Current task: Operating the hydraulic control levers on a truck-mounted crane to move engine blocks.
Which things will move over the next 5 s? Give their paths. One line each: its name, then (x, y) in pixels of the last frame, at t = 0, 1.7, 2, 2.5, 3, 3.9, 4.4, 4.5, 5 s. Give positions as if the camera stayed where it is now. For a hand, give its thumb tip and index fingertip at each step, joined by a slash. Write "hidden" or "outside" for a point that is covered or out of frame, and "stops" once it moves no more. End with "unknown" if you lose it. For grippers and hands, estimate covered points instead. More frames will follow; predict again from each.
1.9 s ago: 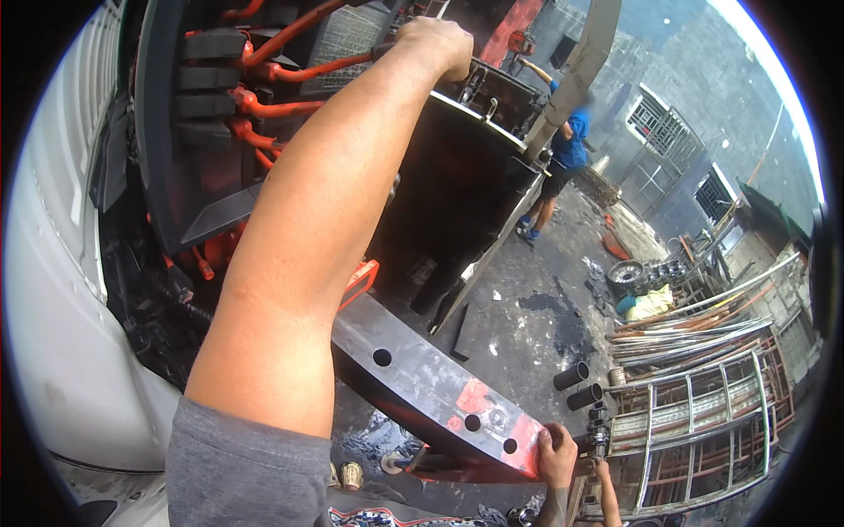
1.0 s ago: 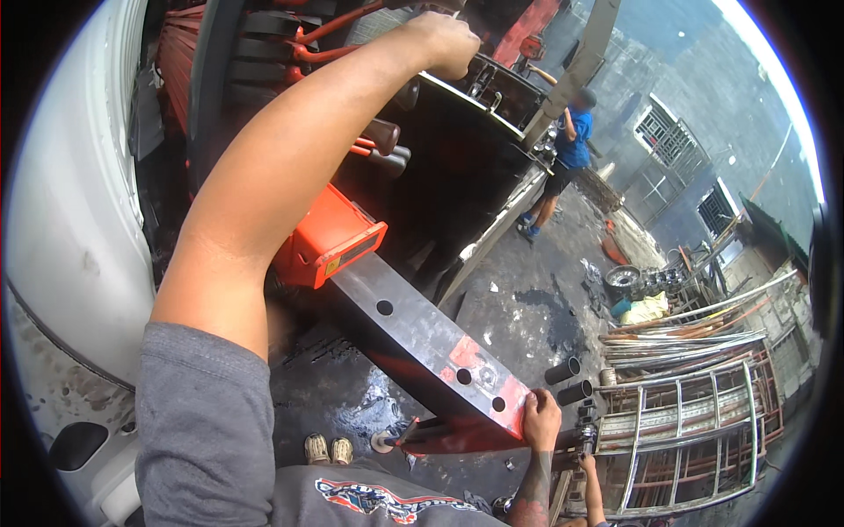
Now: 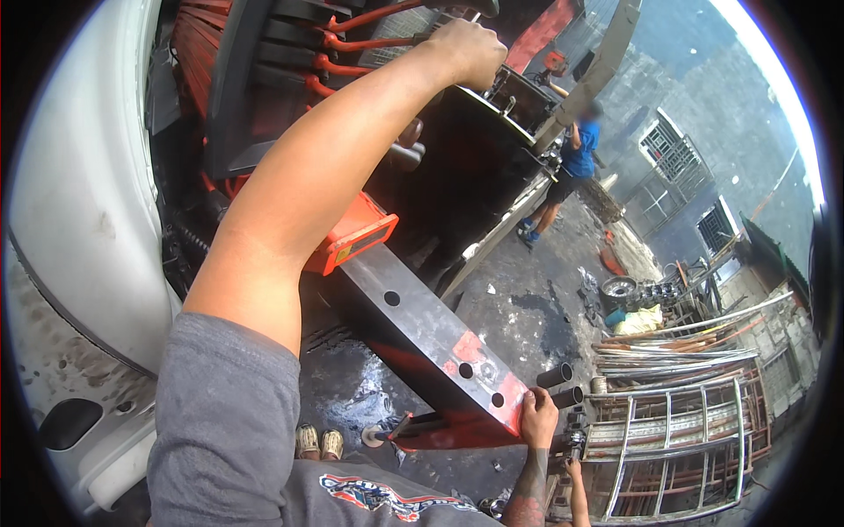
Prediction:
black-knobbed crane lever (third in the row): (451, 45) (442, 44) (442, 44) (442, 44) (437, 42) (386, 26) stops
left hand: (479, 70)/(479, 65) (415, 161)/(413, 157) (427, 160)/(425, 155) (424, 163)/(416, 157) (480, 113)/(472, 98) (401, 64)/(397, 50) (397, 66)/(397, 53) (400, 68)/(399, 54) (403, 70)/(398, 55)

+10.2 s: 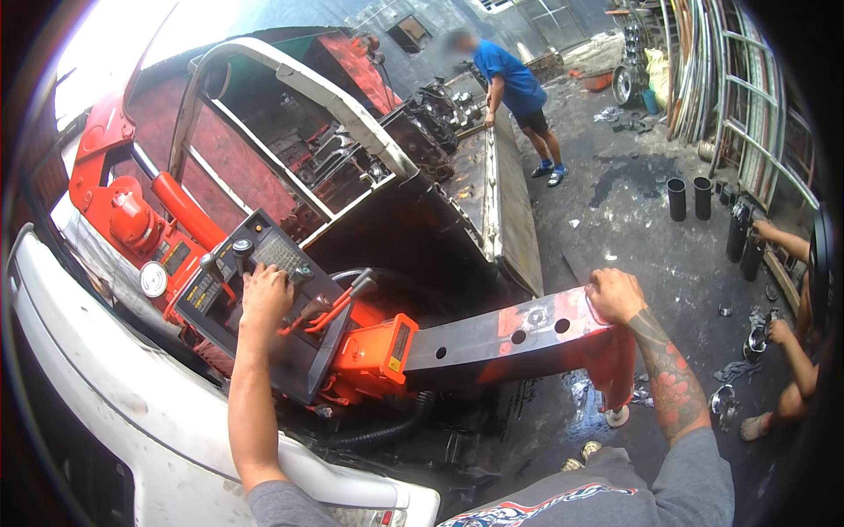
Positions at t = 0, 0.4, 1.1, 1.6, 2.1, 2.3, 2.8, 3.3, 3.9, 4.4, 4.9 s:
black-knobbed crane lever (third in the row): (268, 281) (267, 281) (267, 280) (267, 281) (269, 281) (270, 280) (270, 281) (276, 259) stops
brown-handled crane lever: (314, 307) (314, 307) (314, 307) (314, 307) (314, 307) (314, 307) (314, 307) (316, 309) (312, 337) stops
left hand: (290, 284)/(283, 282) (290, 285)/(282, 283) (291, 284)/(283, 283) (291, 284)/(284, 283) (293, 287)/(287, 286) (294, 287)/(287, 287) (295, 284)/(287, 283) (359, 308)/(352, 301) (331, 345)/(327, 342) stops

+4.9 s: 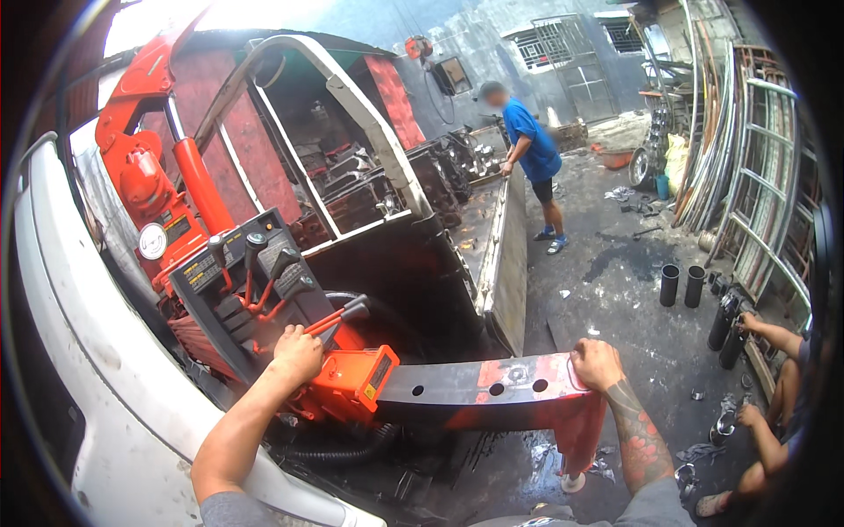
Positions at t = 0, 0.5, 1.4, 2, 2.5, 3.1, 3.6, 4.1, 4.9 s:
black-knobbed crane lever (fourth in the row): (298, 285) (298, 285) (298, 285) (298, 285) (298, 285) (298, 285) (311, 286) (317, 268) (312, 268)
brown-handled crane lever: (297, 343) (303, 338) (314, 329) (314, 325) stops
right hand: (574, 353)/(579, 352) (575, 353)/(580, 352) (575, 356)/(580, 352) (574, 359)/(579, 355) (581, 355)/(586, 352) (585, 357)/(588, 353) (581, 359)/(586, 355) (578, 362)/(583, 355) (577, 370)/(577, 357)

